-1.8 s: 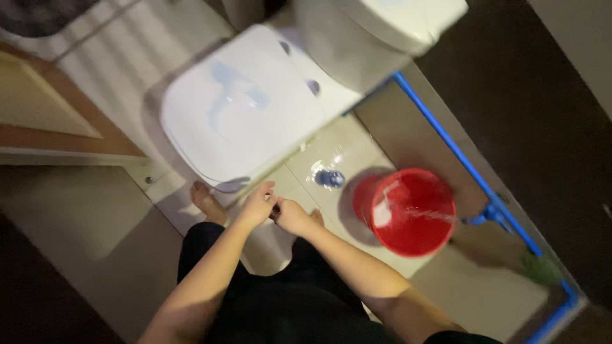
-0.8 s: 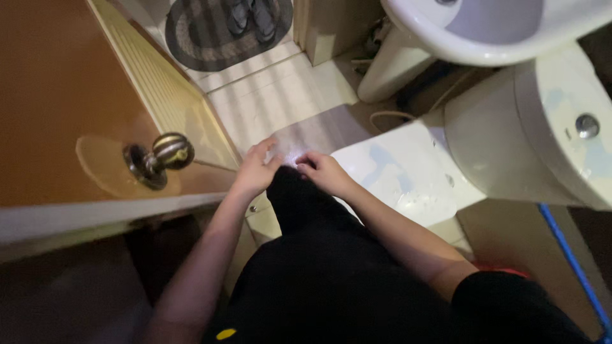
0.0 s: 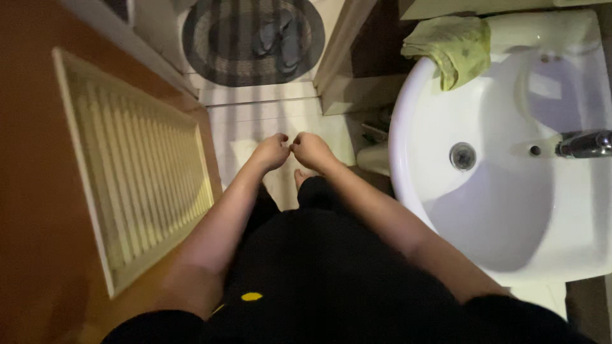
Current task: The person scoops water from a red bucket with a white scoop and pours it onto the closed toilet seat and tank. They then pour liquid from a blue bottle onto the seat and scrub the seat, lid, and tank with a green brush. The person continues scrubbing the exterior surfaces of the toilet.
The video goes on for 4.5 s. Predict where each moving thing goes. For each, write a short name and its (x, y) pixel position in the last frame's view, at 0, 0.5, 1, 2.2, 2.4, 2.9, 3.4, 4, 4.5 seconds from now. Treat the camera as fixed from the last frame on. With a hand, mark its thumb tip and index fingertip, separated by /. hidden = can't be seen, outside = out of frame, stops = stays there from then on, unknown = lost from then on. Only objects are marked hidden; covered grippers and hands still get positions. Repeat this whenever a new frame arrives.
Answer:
green and white scrub brush: (375, 133) (375, 133) (375, 133) (355, 151) (354, 143) (316, 143) (323, 235) (331, 244) (328, 253)
left hand: (288, 148)/(285, 137) (296, 90)/(295, 83) (303, 82)/(304, 78) (322, 103)/(322, 101) (316, 98)/(315, 97) (284, 117)/(286, 112) (267, 180)/(275, 177) (309, 257)/(313, 247) (325, 298)/(327, 287)
right hand: (292, 147)/(296, 145) (322, 101)/(327, 105) (341, 93)/(345, 100) (346, 107)/(351, 113) (342, 93)/(349, 99) (310, 117)/(323, 121) (321, 229)/(331, 233) (341, 270)/(359, 270) (351, 284)/(361, 276)

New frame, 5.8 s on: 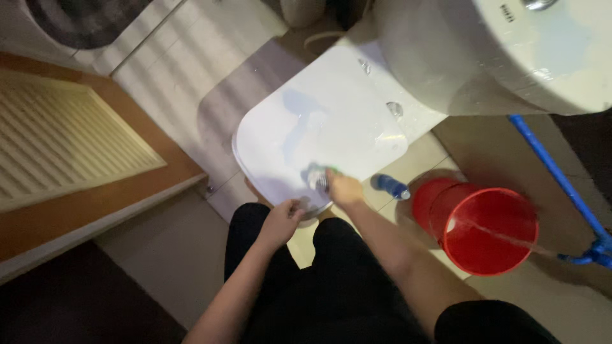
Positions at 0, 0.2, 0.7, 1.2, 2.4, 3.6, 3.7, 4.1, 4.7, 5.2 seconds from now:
green and white scrub brush: (320, 179) (364, 143) (376, 128) (374, 147) (328, 92) (264, 132) (295, 92) (240, 144) (255, 51) (245, 98)
small clear plastic cap: (301, 204) (298, 203) (305, 201) (291, 202) (231, 183) hidden hidden hidden hidden hidden
left hand: (303, 211)/(298, 202) (298, 213)/(294, 204) (304, 211)/(300, 201) (296, 205)/(290, 193) (233, 190)/(232, 176) (202, 138)/(194, 123) (203, 139)/(196, 125) (202, 134)/(193, 122) (202, 137)/(190, 124) (185, 153)/(177, 145)
right hand: (333, 183)/(329, 173) (370, 149)/(373, 147) (374, 140)/(384, 127) (367, 152)/(378, 146) (318, 100)/(331, 93) (270, 131)/(272, 124) (292, 95)/(303, 85) (225, 141)/(229, 137) (250, 65)/(260, 53) (244, 100)/(253, 99)

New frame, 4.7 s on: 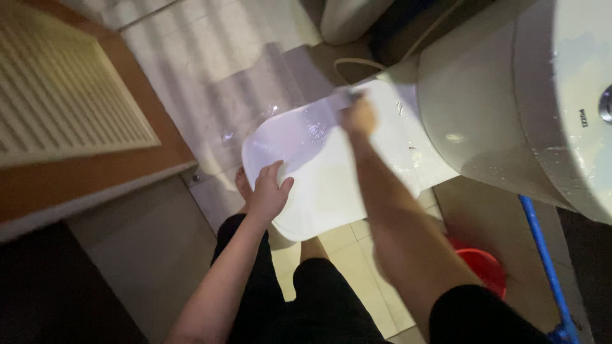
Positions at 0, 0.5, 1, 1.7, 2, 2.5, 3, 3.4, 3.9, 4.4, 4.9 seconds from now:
green and white scrub brush: (351, 99) (326, 141) (295, 200) (275, 146) (275, 162) (335, 100) (403, 154) (349, 204) (353, 217) (341, 214) (397, 180)
left hand: (291, 179)/(280, 161) (268, 191)/(258, 177) (260, 190)/(252, 178) (257, 194)/(250, 184) (267, 190)/(259, 180) (273, 195)/(265, 184) (292, 211)/(284, 200) (340, 222)/(332, 207) (363, 228)/(358, 211) (336, 246)/(329, 229) (304, 249)/(297, 234)
right hand: (341, 110)/(354, 102) (325, 144)/(332, 143) (289, 204)/(290, 201) (277, 151)/(277, 149) (277, 167)/(277, 160) (327, 103)/(340, 91) (406, 156)/(406, 162) (361, 212)/(361, 197) (362, 230)/(364, 218) (347, 223)/(353, 204) (392, 192)/(408, 182)

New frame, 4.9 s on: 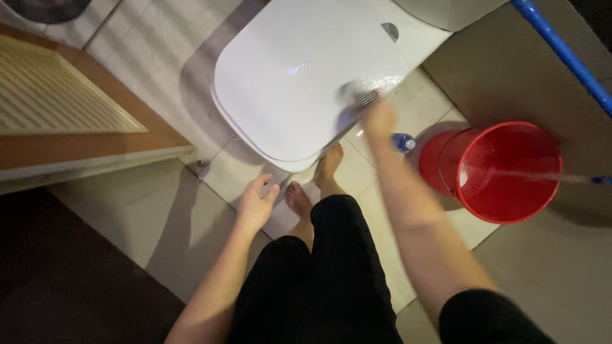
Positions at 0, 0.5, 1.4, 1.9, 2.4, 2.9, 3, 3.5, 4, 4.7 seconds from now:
green and white scrub brush: (361, 97) (356, 101) (331, 119) (330, 4) outside outside (293, 10) outside (279, 52) (394, 8)
small clear plastic cap: hidden hidden hidden (293, 67) (276, 54) (236, 36) (227, 30) hidden hidden (255, 36)
left hand: (276, 187)/(269, 176) (260, 195)/(252, 184) (292, 144)/(284, 135) (298, 68)/(288, 65) (280, 50)/(272, 50) (240, 35)/(235, 32) (232, 29)/(227, 24) (182, 26)/(178, 23) (185, 33)/(181, 29) (263, 33)/(258, 28)
right hand: (360, 111)/(375, 96) (351, 112)/(359, 107) (347, 116)/(348, 104) (337, 17)/(342, 0) outside outside (290, 15)/(297, 5) outside (283, 52)/(283, 48) (393, 5)/(400, 11)

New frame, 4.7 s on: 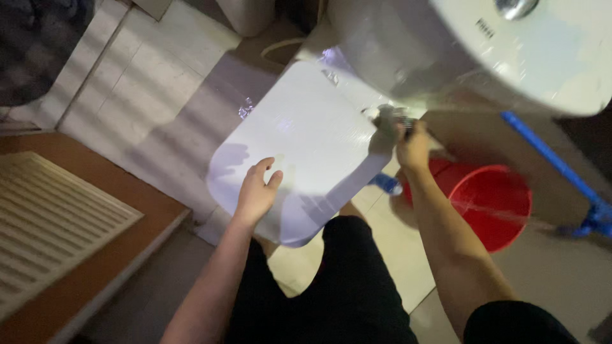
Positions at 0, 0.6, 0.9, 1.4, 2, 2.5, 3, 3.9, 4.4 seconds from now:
green and white scrub brush: (400, 121) (393, 115) (365, 79) (410, 123) (419, 142) (405, 122) (401, 138) (373, 91) (389, 104)
small clear plastic cap: (270, 172) (334, 169) (353, 163) (372, 176) (380, 188) (399, 176) (383, 170) (345, 160) (336, 151)
left hand: (279, 172)/(269, 159) (340, 172)/(329, 162) (359, 169)/(346, 159) (380, 178)/(367, 166) (384, 192)/(371, 181) (407, 178)/(396, 168) (395, 171)/(384, 162) (351, 165)/(341, 157) (338, 154)/(329, 147)
right hand: (399, 122)/(405, 122) (396, 115)/(402, 117) (363, 79)/(367, 82) (408, 131)/(414, 123) (415, 148)/(420, 134) (403, 128)/(409, 127) (399, 142)/(402, 137) (370, 98)/(372, 94) (381, 99)/(382, 102)

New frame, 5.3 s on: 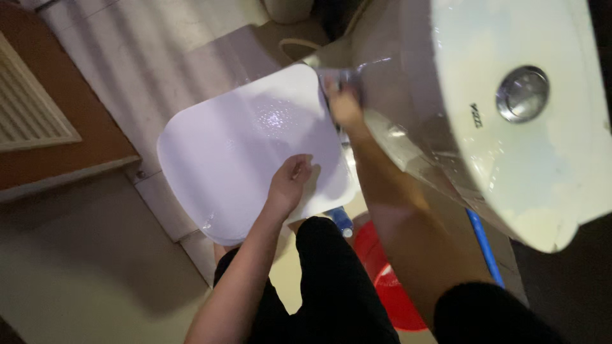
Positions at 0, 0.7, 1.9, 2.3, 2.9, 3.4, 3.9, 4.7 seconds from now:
green and white scrub brush: (341, 84) (340, 48) (353, 110) (341, 81) (355, 129) (352, 93) (364, 142) (368, 135)
small clear plastic cap: (309, 162) (308, 134) (300, 143) (306, 151) (299, 151) (304, 160) (318, 179) (339, 197)
left hand: (309, 168)/(306, 158) (309, 137)/(308, 127) (303, 147)/(301, 137) (308, 154)/(307, 144) (300, 157)/(299, 149) (301, 166)/(302, 158) (316, 185)/(315, 176) (340, 204)/(335, 190)
right hand: (328, 80)/(332, 92) (332, 46)/(338, 53) (348, 102)/(349, 113) (331, 76)/(334, 93) (348, 125)/(351, 141) (344, 68)/(337, 88) (359, 132)/(357, 145) (354, 152)/(360, 133)

